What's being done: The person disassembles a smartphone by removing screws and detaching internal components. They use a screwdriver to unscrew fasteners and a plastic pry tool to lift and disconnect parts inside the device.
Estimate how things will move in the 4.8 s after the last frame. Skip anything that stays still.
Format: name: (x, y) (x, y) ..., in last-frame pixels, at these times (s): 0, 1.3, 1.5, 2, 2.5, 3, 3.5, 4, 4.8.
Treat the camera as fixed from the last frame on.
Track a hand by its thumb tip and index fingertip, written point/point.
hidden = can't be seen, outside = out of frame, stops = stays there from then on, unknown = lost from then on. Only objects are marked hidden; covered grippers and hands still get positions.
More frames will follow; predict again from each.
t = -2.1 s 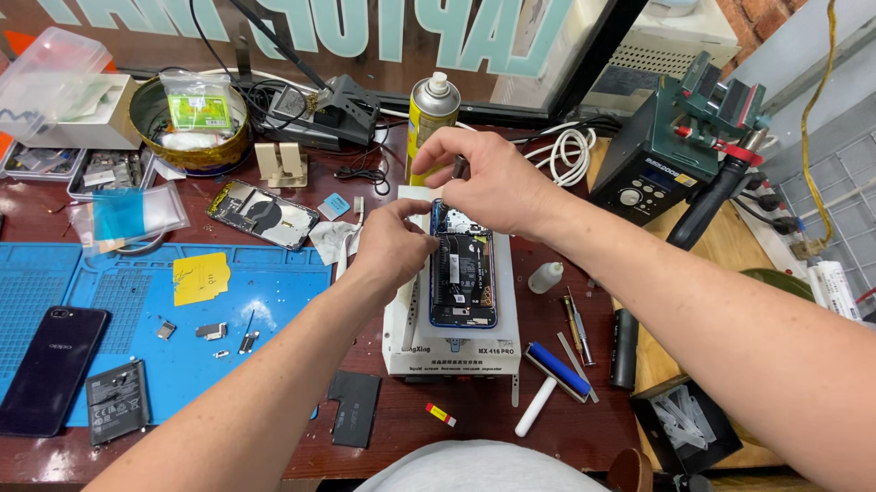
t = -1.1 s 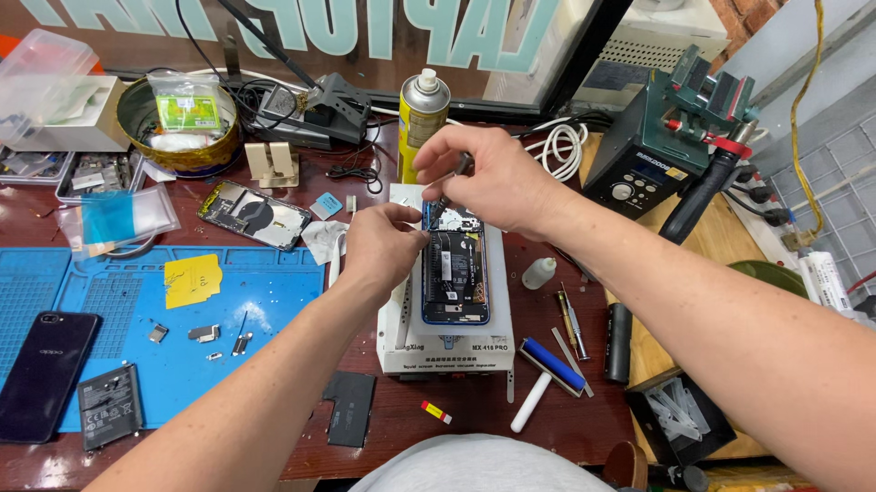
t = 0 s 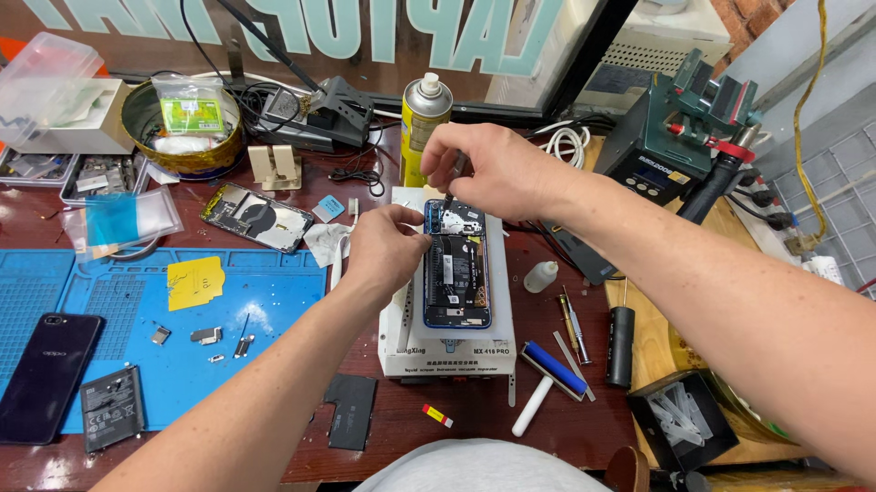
slim dark gray pry tool: (453, 179) (452, 180) (450, 178) (466, 168) (505, 213) (511, 215) (517, 216) (541, 199) (534, 197)
left hand: (429, 239)/(420, 224) (426, 239)/(418, 223) (427, 239)/(418, 222) (425, 238)/(417, 220) (461, 241)/(456, 214) (455, 238)/(460, 215) (456, 232)/(462, 218) (455, 226)/(460, 215) (450, 236)/(461, 221)
right hand: (449, 182)/(437, 167) (444, 168)/(418, 156) (449, 176)/(416, 161) (467, 161)/(444, 135) (496, 232)/(486, 200) (484, 239)/(482, 207) (498, 227)/(486, 194) (540, 154)/(528, 150) (534, 155)/(521, 151)

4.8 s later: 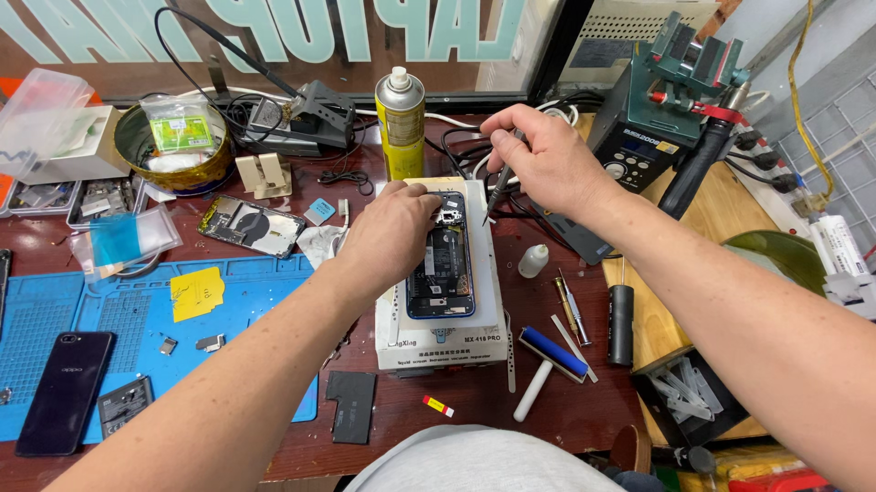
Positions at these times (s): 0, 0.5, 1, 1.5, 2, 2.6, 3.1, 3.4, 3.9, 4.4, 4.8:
slim dark gray pry tool: (502, 178) (498, 177) (487, 172) (484, 174) (484, 175) (467, 195) (465, 193) (463, 191) (460, 196) (462, 196) (472, 184)
left hand: (425, 225)/(436, 209) (427, 224)/(432, 211) (432, 206)/(433, 206) (431, 205)/(433, 202) stops
right hand: (496, 134)/(486, 132) (498, 129)/(488, 126) (488, 138)/(480, 131) (480, 150)/(469, 140) (484, 150)/(469, 137) (460, 175)/(470, 168) (459, 182)/(459, 170) (456, 175)/(454, 168) (455, 179)/(442, 174) (462, 175)/(440, 170) (471, 171)/(453, 161)

